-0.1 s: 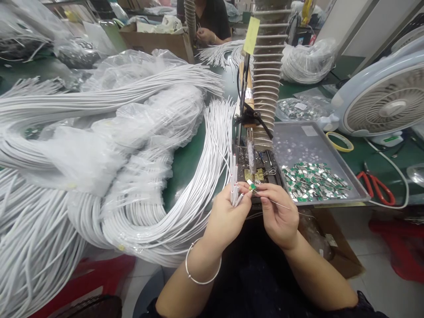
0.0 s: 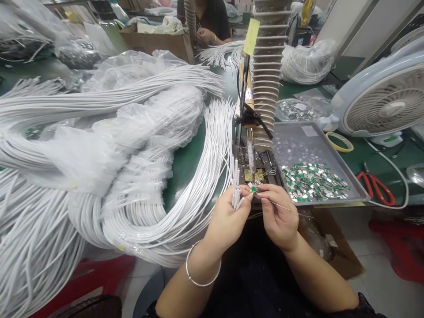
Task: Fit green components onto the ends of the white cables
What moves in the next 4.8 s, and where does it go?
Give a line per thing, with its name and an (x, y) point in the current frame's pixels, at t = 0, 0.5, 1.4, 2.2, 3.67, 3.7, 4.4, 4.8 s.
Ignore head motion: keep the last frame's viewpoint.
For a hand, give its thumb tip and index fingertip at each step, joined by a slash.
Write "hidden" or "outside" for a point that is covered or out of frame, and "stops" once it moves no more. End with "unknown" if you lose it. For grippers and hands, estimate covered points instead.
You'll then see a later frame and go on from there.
bunch of white cables: (237, 195) (226, 204) (231, 212) (241, 213) (246, 215) (244, 214) (238, 208) (238, 206)
thin solder wire: (280, 207) (289, 221) (293, 223) hidden (300, 222) (304, 222) (322, 184) (302, 211)
green connector board: (254, 189) (268, 213) hidden hidden hidden hidden hidden hidden
green connector board: hidden hidden hidden hidden hidden hidden (293, 176) (270, 195)
left hand: (251, 196)/(251, 200) (243, 196)/(247, 205) (248, 214)/(246, 228) (263, 216)/(260, 223) (264, 215)/(261, 220) (264, 215)/(261, 219) (257, 205)/(253, 217) (256, 201)/(254, 214)
right hand: (265, 199)/(256, 197) (274, 215)/(265, 212) (268, 218)/(267, 226) (270, 207)/(266, 215) (271, 213)/(267, 219) (273, 212)/(268, 216) (295, 179)/(291, 175) (274, 199)/(268, 199)

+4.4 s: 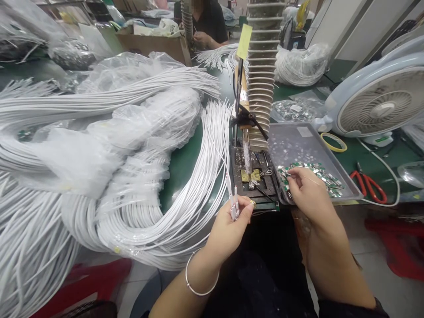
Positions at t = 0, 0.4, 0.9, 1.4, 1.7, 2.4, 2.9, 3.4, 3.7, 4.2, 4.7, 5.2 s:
bunch of white cables: (235, 208) (234, 206) (235, 205) (232, 202) (232, 199) (232, 194) (232, 192) (232, 191) (232, 194) (232, 192) (233, 193) (231, 199)
thin solder wire: (317, 183) (297, 210) (289, 210) (288, 217) (278, 212) (277, 209) (276, 206) (276, 206) (275, 208) (276, 206) (276, 209) (280, 211)
green connector board: (288, 176) (266, 195) (256, 199) (253, 195) (252, 192) (253, 186) (253, 184) (253, 184) (252, 185) (253, 183) (253, 185) (254, 196)
left hand: (253, 205)/(250, 217) (252, 201)/(250, 214) (252, 203)/(250, 213) (249, 199)/(247, 209) (248, 196)/(246, 205) (248, 192)/(247, 198) (247, 190)/(247, 197) (248, 189)/(246, 196) (248, 191)/(246, 198) (249, 189)/(246, 198) (248, 190)/(246, 197) (250, 197)/(248, 202)
right hand: (291, 178)/(287, 174) (269, 199)/(264, 198) (262, 201)/(254, 200) (274, 209)/(271, 194) (266, 205)/(258, 202) (262, 198)/(254, 195) (261, 196)/(253, 192) (260, 196)/(252, 191) (261, 198)/(252, 193) (261, 195)/(252, 190) (261, 197)/(253, 192) (261, 200)/(256, 198)

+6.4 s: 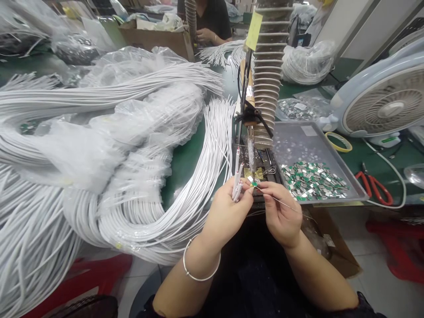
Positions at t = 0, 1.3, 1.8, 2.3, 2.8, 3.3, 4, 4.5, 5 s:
bunch of white cables: (237, 188) (237, 186) (237, 203) (237, 206) (241, 210) (243, 207) (236, 205) stops
thin solder wire: (280, 201) (277, 199) (305, 217) (335, 183) (322, 181) (319, 179) (331, 184) (296, 207) (290, 204)
green connector board: (254, 183) (253, 181) (275, 208) (279, 212) (277, 214) (277, 214) (277, 213) hidden hidden
green connector board: hidden hidden hidden hidden hidden (296, 175) (305, 175) (261, 196) (259, 195)
left hand: (252, 190)/(251, 193) (251, 189)/(250, 190) (251, 200)/(254, 210) (253, 203)/(251, 225) (254, 222)/(251, 217) (255, 214)/(254, 210) (252, 202)/(250, 205) (254, 196)/(256, 199) (255, 197)/(257, 198)
right hand: (266, 196)/(259, 193) (263, 194)/(256, 191) (284, 207)/(277, 204) (308, 175)/(303, 172) (301, 179)/(296, 180) (298, 178)/(296, 180) (308, 177)/(304, 174) (270, 199)/(265, 196) (268, 197)/(264, 196)

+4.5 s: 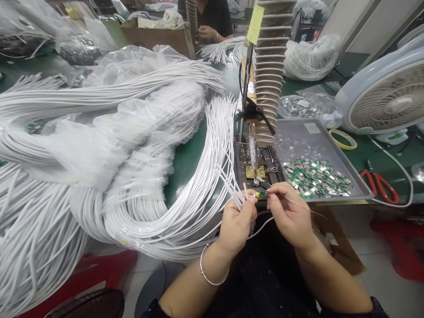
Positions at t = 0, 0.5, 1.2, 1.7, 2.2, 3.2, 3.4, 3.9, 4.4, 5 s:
bunch of white cables: (238, 201) (239, 200) (238, 201) (238, 200) (237, 195) (237, 187) (237, 187) (237, 187) (238, 191) (240, 195)
thin solder wire: (298, 205) (293, 202) (291, 203) (290, 203) (286, 209) (281, 203) (282, 203) (283, 204) (283, 206) (285, 208)
green connector board: (263, 193) (261, 193) (260, 193) (259, 192) (258, 189) (258, 180) (258, 180) (258, 180) (258, 184) (260, 193)
left hand: (256, 194)/(258, 196) (257, 195)/(259, 196) (256, 196)/(257, 196) (257, 197)/(257, 195) (255, 191)/(254, 191) (255, 183)/(254, 183) (255, 182)/(253, 182) (256, 183)/(254, 182) (256, 186)/(254, 186) (257, 194)/(258, 200)
right hand: (272, 197)/(267, 194) (270, 195)/(266, 194) (269, 196)/(263, 195) (268, 197)/(262, 195) (275, 206)/(273, 192) (268, 194)/(259, 188) (268, 193)/(259, 187) (267, 193)/(258, 187) (269, 197)/(261, 190) (268, 195)/(262, 193)

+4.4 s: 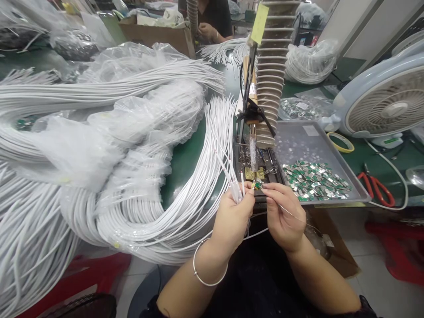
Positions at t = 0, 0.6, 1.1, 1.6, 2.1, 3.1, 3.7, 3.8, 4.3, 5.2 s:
bunch of white cables: (237, 193) (240, 197) (238, 195) (238, 188) (236, 185) (241, 197) (232, 201) (233, 203) (248, 216) (239, 208)
thin solder wire: (284, 208) (285, 211) (288, 208) (281, 201) (279, 199) (283, 206) (302, 224) (305, 220) (298, 218) (336, 187)
green connector board: (258, 185) (259, 195) (256, 188) (255, 182) (254, 179) (258, 192) (269, 208) hidden hidden hidden
left hand: (255, 188)/(254, 188) (257, 196)/(257, 202) (255, 195)/(255, 199) (253, 188)/(253, 192) (252, 185)/(252, 189) (257, 198)/(256, 201) (245, 198)/(250, 202) (248, 203)/(254, 208) (266, 218)/(262, 228) (258, 204)/(260, 214)
right hand: (269, 200)/(261, 192) (268, 197)/(261, 195) (272, 200)/(265, 194) (267, 196)/(261, 193) (265, 192)/(258, 189) (267, 199)/(258, 194) (278, 213)/(269, 208) (280, 210)/(269, 207) (265, 209)/(262, 216) (309, 179)/(304, 178)

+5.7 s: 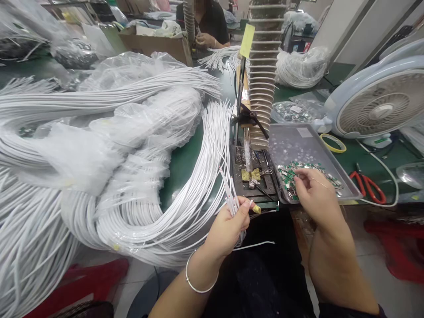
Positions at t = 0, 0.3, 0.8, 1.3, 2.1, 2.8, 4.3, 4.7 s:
bunch of white cables: (233, 206) (235, 204) (236, 202) (236, 202) (235, 196) (233, 190) (235, 199) (237, 201)
thin solder wire: (321, 183) (309, 202) (290, 203) (287, 203) (280, 211) (277, 206) (279, 208) (279, 212)
green connector board: (295, 176) (278, 194) (259, 196) (257, 197) (256, 190) (254, 183) (255, 193) (257, 195)
left hand: (249, 200)/(251, 208) (253, 198)/(250, 205) (255, 199)/(252, 207) (253, 199)/(252, 206) (251, 194)/(249, 200) (248, 189)/(248, 193) (251, 196)/(250, 200) (254, 200)/(252, 205)
right hand: (298, 179)/(293, 174) (284, 194)/(278, 193) (264, 198)/(263, 198) (263, 198)/(260, 201) (268, 204)/(260, 199) (263, 197)/(254, 191) (262, 198)/(255, 193) (266, 202)/(257, 192)

